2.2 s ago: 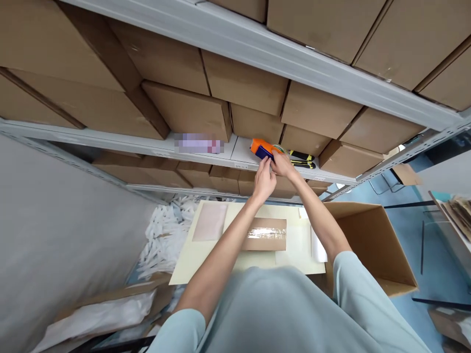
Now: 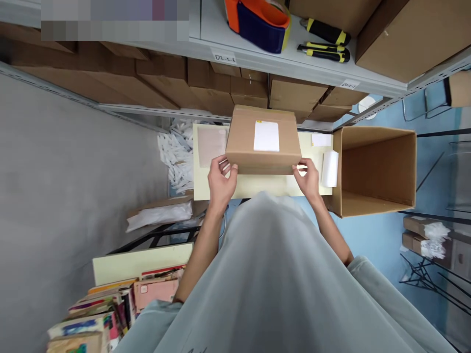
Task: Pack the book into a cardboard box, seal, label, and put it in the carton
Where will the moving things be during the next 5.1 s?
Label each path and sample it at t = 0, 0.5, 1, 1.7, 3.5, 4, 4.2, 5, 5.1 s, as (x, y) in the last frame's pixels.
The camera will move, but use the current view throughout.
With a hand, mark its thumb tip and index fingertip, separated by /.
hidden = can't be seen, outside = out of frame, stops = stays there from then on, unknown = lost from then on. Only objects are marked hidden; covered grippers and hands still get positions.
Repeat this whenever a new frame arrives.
small cardboard box with white label: (263, 140) (258, 160) (256, 151) (254, 158) (247, 156) (278, 159) stops
book in white foam sleeve: (212, 145) (212, 145) (212, 145) (212, 145) (208, 134) (153, 112) (213, 140) (252, 159) (252, 158)
left hand: (235, 167)/(229, 155) (230, 175)/(233, 168) (216, 145)/(225, 146) (210, 159)/(215, 160) (220, 149)/(206, 144) (196, 142)/(179, 129) (232, 154)/(218, 145) (246, 159)/(248, 157) (246, 160)/(248, 158)
right hand: (293, 166)/(295, 162) (280, 177)/(284, 172) (291, 153)/(282, 155) (291, 159)/(288, 165) (238, 158)/(235, 155) (204, 151)/(222, 113) (234, 151)/(246, 120) (263, 159)/(252, 153) (262, 160)/(253, 154)

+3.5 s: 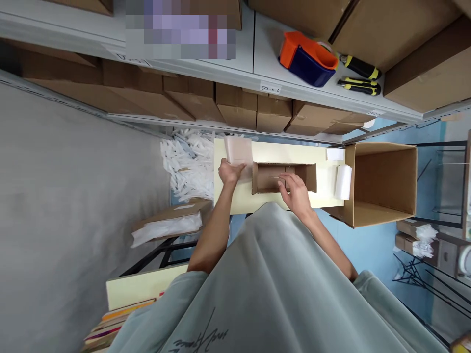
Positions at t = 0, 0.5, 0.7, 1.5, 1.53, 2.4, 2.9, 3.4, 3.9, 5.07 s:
small cardboard box with white label: (284, 177) (314, 181) (314, 181) (314, 181) (314, 181) (292, 183) (294, 188) (295, 183) (295, 180) (292, 183)
book in white foam sleeve: (238, 152) (276, 176) (305, 188) (293, 182) (291, 181) (296, 186) (296, 186) (296, 186) (296, 186) hidden
left hand: (245, 165)/(232, 160) (270, 180)/(245, 164) (293, 187)/(269, 174) (277, 178)/(277, 174) (277, 178)/(276, 175) (269, 187)/(267, 177) (262, 199)/(260, 188) (279, 192)/(265, 174) (275, 188)/(261, 162) (267, 180)/(265, 172)
right hand: (280, 182)/(275, 178) (283, 191)/(288, 151) (301, 187)/(301, 153) (294, 179)/(283, 172) (293, 179)/(282, 172) (307, 185)/(303, 182) (305, 172)/(303, 166) (305, 173)/(307, 164) (303, 177)/(310, 163) (305, 180)/(303, 176)

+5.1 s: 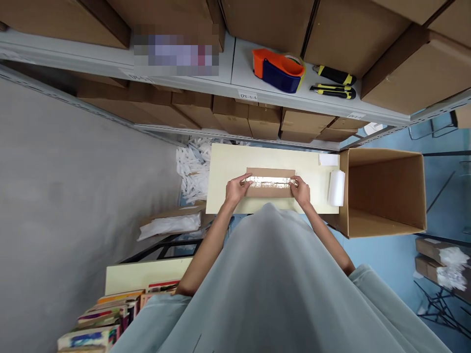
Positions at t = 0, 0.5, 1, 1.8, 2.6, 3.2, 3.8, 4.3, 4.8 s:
small cardboard box with white label: (270, 182) (267, 182) (261, 178) stops
orange and blue tape dispenser: (278, 72) (278, 72) (277, 103) (276, 169) (267, 203) (263, 201) (280, 182) stops
left hand: (253, 180)/(252, 173) (255, 161)/(254, 154) (282, 95)/(283, 77) (257, 193)/(258, 184) (238, 196)/(240, 197) (237, 189)/(240, 190) (229, 179)/(230, 181) (241, 179)/(242, 180) (250, 178)/(247, 180)
right hand: (291, 181)/(290, 178) (290, 162)/(290, 159) unknown

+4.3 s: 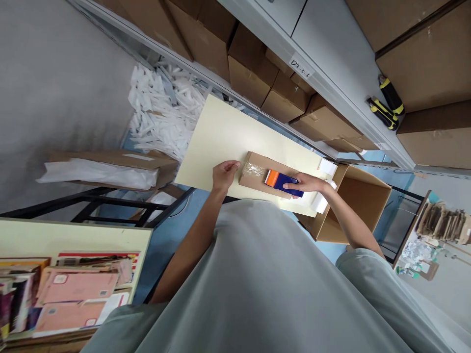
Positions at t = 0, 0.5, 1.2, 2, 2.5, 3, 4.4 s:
small cardboard box with white label: (269, 175) (269, 175) (277, 179) (273, 178) (282, 186) (282, 186) (277, 179)
orange and blue tape dispenser: (283, 182) (286, 183) (325, 200) (300, 190) (332, 165) (347, 58) hidden
left hand: (239, 163)/(239, 164) (251, 167)/(246, 167) (250, 166)/(247, 167) (252, 168)/(250, 169) (315, 176)/(323, 167) (341, 126)/(356, 110) (267, 174)/(246, 158)
right hand: (282, 189)/(292, 193) (284, 191)/(293, 196) (327, 206)/(328, 207) (299, 195)/(300, 197) (330, 172)/(335, 171) (349, 85)/(352, 69) (289, 181)/(297, 173)

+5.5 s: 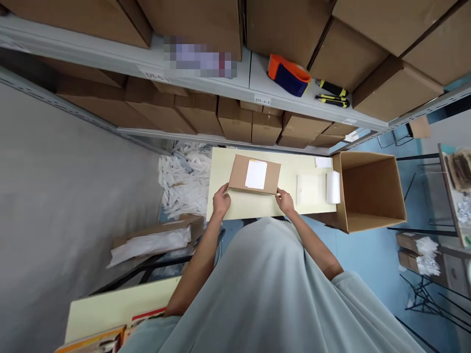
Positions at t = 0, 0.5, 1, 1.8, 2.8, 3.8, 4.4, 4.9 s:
orange and blue tape dispenser: (288, 76) (288, 76) (283, 69) (296, 197) (291, 216) (292, 193) (297, 192) (278, 203)
left hand: (229, 194)/(228, 183) (251, 130)/(256, 121) (272, 165)/(274, 158) (295, 211)/(290, 206) (277, 219)/(279, 220) (256, 191)/(257, 190) (271, 179)/(255, 186) (267, 185)/(245, 180)
right hand: (278, 196)/(273, 188) (297, 99)/(298, 83) (288, 89)/(290, 79) (298, 210)/(286, 204) (298, 222)/(299, 216) (294, 200)/(297, 194) (293, 200)/(296, 196) (275, 213)/(277, 208)

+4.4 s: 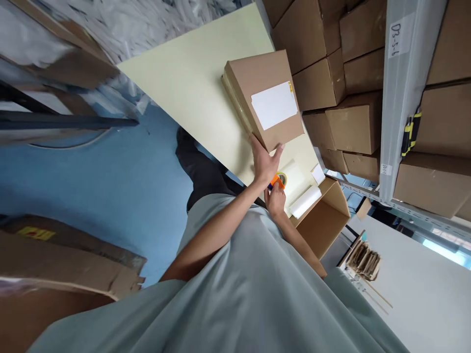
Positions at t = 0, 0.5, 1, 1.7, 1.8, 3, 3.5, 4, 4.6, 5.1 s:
small cardboard box with white label: (265, 101) (272, 120) (274, 123) (258, 131) (257, 131) (253, 129) (253, 129) (250, 132) (238, 128) (256, 137)
orange and blue tape dispenser: (277, 181) (252, 172) (266, 193) (252, 181) (252, 183) (272, 180) (258, 184) (281, 187) (275, 179) (266, 185)
left hand: (280, 142)/(249, 129) (269, 142)/(254, 106) (279, 151)/(274, 117) (261, 150)/(257, 113) (270, 144)/(262, 108) (255, 169)/(269, 140) (271, 161)/(262, 151) (246, 175)/(245, 169) (282, 127)/(273, 113) (278, 154)/(272, 147)
right hand: (266, 185)/(271, 183) (238, 179)/(243, 176) (256, 200)/(259, 197) (253, 191)/(247, 184) (252, 192)/(246, 185) (267, 186)/(268, 181) (255, 192)/(254, 184) (276, 195)/(276, 192) (271, 187)/(269, 182) (266, 192)/(260, 183)

